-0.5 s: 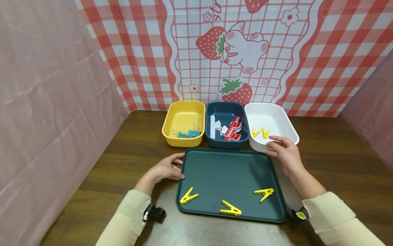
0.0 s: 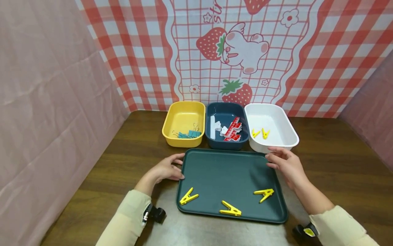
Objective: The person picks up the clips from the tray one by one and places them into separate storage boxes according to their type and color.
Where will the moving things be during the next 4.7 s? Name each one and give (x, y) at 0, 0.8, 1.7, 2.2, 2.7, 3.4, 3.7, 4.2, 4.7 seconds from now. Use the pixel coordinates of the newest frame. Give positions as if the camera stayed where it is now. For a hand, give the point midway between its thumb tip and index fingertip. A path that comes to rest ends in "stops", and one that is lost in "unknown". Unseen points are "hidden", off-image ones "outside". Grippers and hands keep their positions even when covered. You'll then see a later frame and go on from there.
yellow plastic clothespin: (265, 194) (265, 194) (261, 194) (258, 184) (261, 171) (266, 158) (271, 151) (273, 142) (270, 134)
right hand: (269, 150) (261, 179) (260, 192) (256, 180) (262, 165) (270, 153) (274, 146) (276, 137) (272, 130)

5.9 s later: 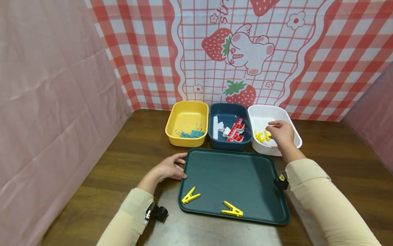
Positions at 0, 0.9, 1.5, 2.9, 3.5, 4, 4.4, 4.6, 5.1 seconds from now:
right hand: (270, 125) (264, 132) (262, 140) (244, 162) (233, 181) (230, 199) (231, 211) (231, 213) (231, 210)

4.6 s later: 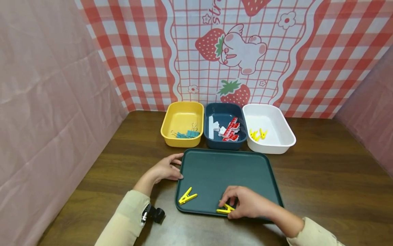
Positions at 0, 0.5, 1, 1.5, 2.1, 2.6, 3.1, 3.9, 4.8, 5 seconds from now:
yellow plastic clothespin: (227, 209) (223, 207) (228, 190) (235, 175) (244, 165) (251, 154) (259, 144) (263, 133) (260, 136) (260, 136)
right hand: (227, 212) (227, 208) (229, 187) (237, 171) (245, 161) (253, 151) (260, 140) (266, 129) (266, 122) (266, 122)

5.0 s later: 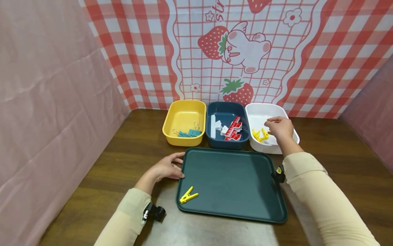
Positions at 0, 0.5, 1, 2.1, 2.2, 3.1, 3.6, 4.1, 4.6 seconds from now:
right hand: (269, 122) (265, 124) (261, 127) (235, 140) (233, 141) (210, 162) (198, 181) (195, 192) (194, 194)

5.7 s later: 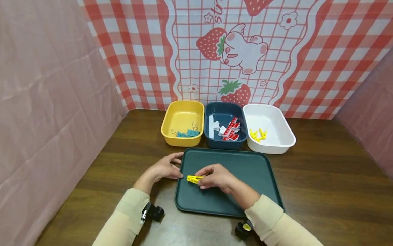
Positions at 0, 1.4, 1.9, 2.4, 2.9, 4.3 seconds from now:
yellow plastic clothespin: (195, 180) (229, 166) (240, 164) (253, 156) (259, 144) (260, 129)
right hand: (200, 179) (233, 166) (243, 164) (257, 155) (265, 145) (264, 128)

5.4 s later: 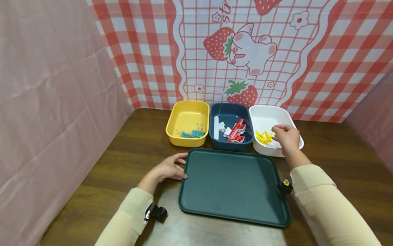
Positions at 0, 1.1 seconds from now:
right hand: (276, 127) (276, 137)

